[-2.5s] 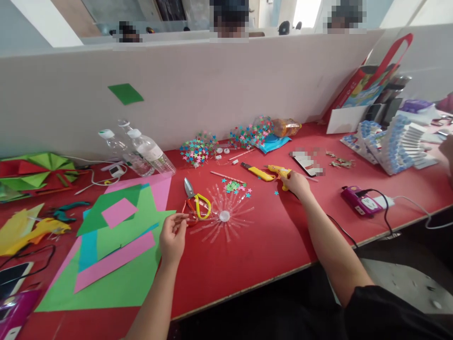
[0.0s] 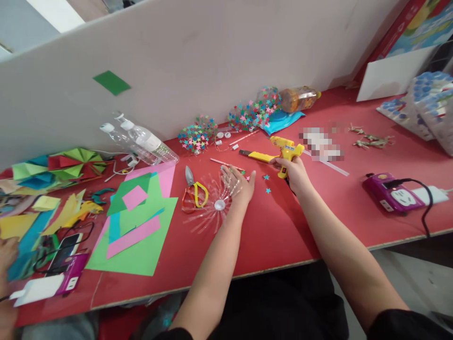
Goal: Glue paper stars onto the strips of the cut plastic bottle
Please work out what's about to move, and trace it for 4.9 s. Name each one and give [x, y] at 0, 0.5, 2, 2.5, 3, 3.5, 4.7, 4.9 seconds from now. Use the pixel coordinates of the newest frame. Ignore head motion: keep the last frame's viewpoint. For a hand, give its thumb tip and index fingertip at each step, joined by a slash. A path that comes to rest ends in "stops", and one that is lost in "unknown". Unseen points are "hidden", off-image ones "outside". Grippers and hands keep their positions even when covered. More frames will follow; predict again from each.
yellow hot glue gun: [287, 149] [286, 149] [277, 157] [277, 159] [265, 162] [264, 161] [269, 159] [268, 161]
clear plastic bottle cut into radiating strips: [219, 205] [219, 205] [219, 205] [232, 197] [237, 193] [230, 190] [230, 183] [230, 184]
pile of colorful paper stars: [239, 176] [246, 179] [256, 221] stops
left hand: [252, 172]/[229, 165] [252, 176]/[235, 168] [237, 231]/[250, 221] [209, 202]/[208, 200] [229, 193]/[225, 187] [206, 189]/[213, 182] [215, 186]/[215, 186] [214, 187]/[214, 187]
right hand: [276, 159]/[277, 157] [275, 159]/[278, 157] [267, 167]/[269, 164] [267, 167]/[270, 164] [258, 172]/[261, 168] [254, 172]/[257, 168] [260, 170]/[263, 167] [260, 171]/[262, 167]

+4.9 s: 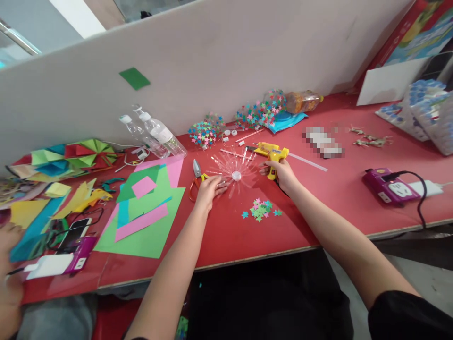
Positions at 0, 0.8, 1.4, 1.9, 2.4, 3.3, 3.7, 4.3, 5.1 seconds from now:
yellow hot glue gun: [273, 153] [276, 157] [272, 156] [280, 162] [269, 165] [262, 200] [263, 201] [260, 210] [267, 187]
pile of colorful paper stars: [260, 210] [256, 209] [251, 211] [249, 208] [244, 207] [240, 205] stops
light green paper star: hidden hidden hidden hidden hidden [251, 208] [251, 207] [243, 201] [233, 194]
left hand: [222, 177]/[221, 177] [279, 243]/[287, 221] [252, 214]/[258, 208] [254, 210]/[256, 209] [256, 218]/[252, 219] [250, 209]/[250, 210] [248, 210]/[250, 208] [250, 206]/[252, 213] [232, 196]/[233, 200]
right hand: [266, 162]/[267, 159] [266, 163]/[269, 158] [263, 166]/[265, 163] [269, 171]/[270, 167] [263, 180]/[264, 176] [255, 206]/[256, 206] [254, 207]/[255, 207] [252, 213]/[251, 209] [255, 198]/[257, 197]

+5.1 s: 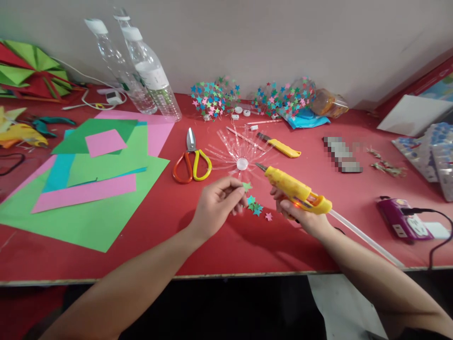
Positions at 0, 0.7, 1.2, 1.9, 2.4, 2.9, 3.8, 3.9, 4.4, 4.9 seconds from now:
yellow hot glue gun: [296, 190] [284, 200] [284, 200] [284, 201] [284, 201] [284, 189] [284, 175] [283, 174] [292, 154] [292, 154]
light green paper star: [247, 187] [241, 180] [241, 180] [241, 180] [241, 180] [239, 178] [239, 157] [245, 153] [271, 157] [249, 149]
left hand: [244, 189]/[245, 195] [238, 185]/[238, 193] [238, 184]/[238, 193] [238, 185]/[238, 194] [238, 185]/[239, 194] [234, 184]/[237, 187] [236, 156]/[236, 163] [243, 153]/[241, 162] [268, 158]/[264, 165] [245, 146]/[245, 155]
right hand: [277, 201]/[274, 199] [270, 211]/[276, 212] [268, 211]/[268, 207] [268, 210]/[272, 212] [269, 210]/[272, 213] unknown

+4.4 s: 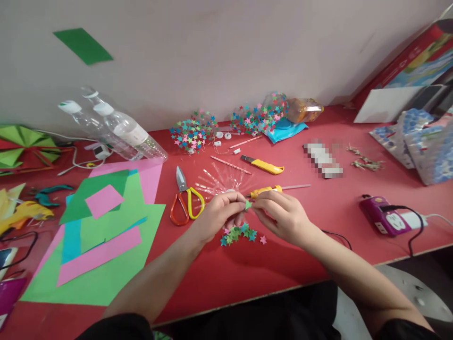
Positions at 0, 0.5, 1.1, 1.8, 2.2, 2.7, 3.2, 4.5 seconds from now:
light green paper star: [248, 204] [227, 203] [230, 193] [228, 192] [230, 191] stops
left hand: [246, 203]/[244, 211] [224, 200]/[226, 206] [228, 191]/[227, 188] [226, 192]/[230, 188] [226, 193]/[231, 190] [228, 193]/[231, 190] [228, 190]/[230, 192] [226, 187]/[228, 192]
right hand: [258, 210]/[253, 210] [235, 206]/[231, 207] [234, 192]/[234, 193] [235, 194]/[233, 195] [237, 192]/[234, 194] [239, 193]/[238, 193] [239, 194]/[237, 195] [240, 184]/[243, 188]

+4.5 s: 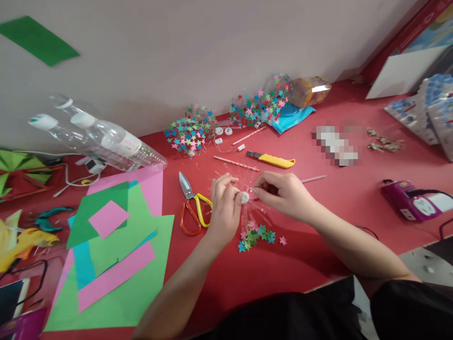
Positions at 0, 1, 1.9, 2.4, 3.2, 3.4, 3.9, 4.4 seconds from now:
clear plastic bottle cut into radiating strips: [244, 197] [242, 201] [242, 212] [243, 201] [237, 193] stops
light green paper star: [246, 197] [241, 199] [241, 203] [243, 193] [233, 185] stops
left hand: [239, 193]/[242, 198] [236, 193]/[239, 192] [229, 205]/[226, 190] [223, 188]/[225, 185] [213, 180]/[214, 176] [204, 179]/[203, 173] [222, 196]/[225, 191] [238, 206]/[242, 201]
right hand: [256, 190]/[258, 193] [262, 187]/[262, 190] [274, 220]/[279, 222] [261, 212]/[256, 207] [270, 221]/[273, 224] [261, 233]/[263, 231] [263, 229]/[265, 227] [262, 223]/[267, 224]

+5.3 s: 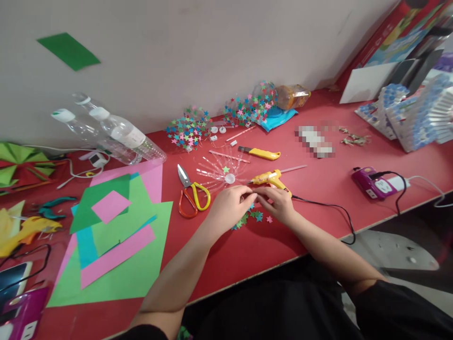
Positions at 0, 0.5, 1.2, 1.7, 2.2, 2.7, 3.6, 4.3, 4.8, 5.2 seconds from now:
yellow hot glue gun: [270, 178] [270, 178] [270, 178] [272, 177] [283, 177] [277, 183] [274, 185] [280, 178] [284, 173] [274, 176]
green paper star: hidden [254, 194] [252, 190] [238, 181] [240, 180] [239, 179] [240, 179] [240, 180] [219, 170] [224, 172]
left hand: [253, 195]/[255, 199] [251, 195]/[254, 198] [248, 194]/[249, 199] [234, 184]/[235, 189] [236, 185]/[237, 189] [236, 184]/[237, 188] [237, 185]/[237, 190] [236, 184]/[239, 190] [218, 175]/[219, 179] [222, 178]/[221, 185]
right hand: [257, 196]/[252, 193] [258, 199]/[252, 192] [266, 184]/[268, 188] [278, 181]/[284, 183] [277, 192]/[273, 187] [273, 188]/[269, 198] [269, 191]/[271, 200] unknown

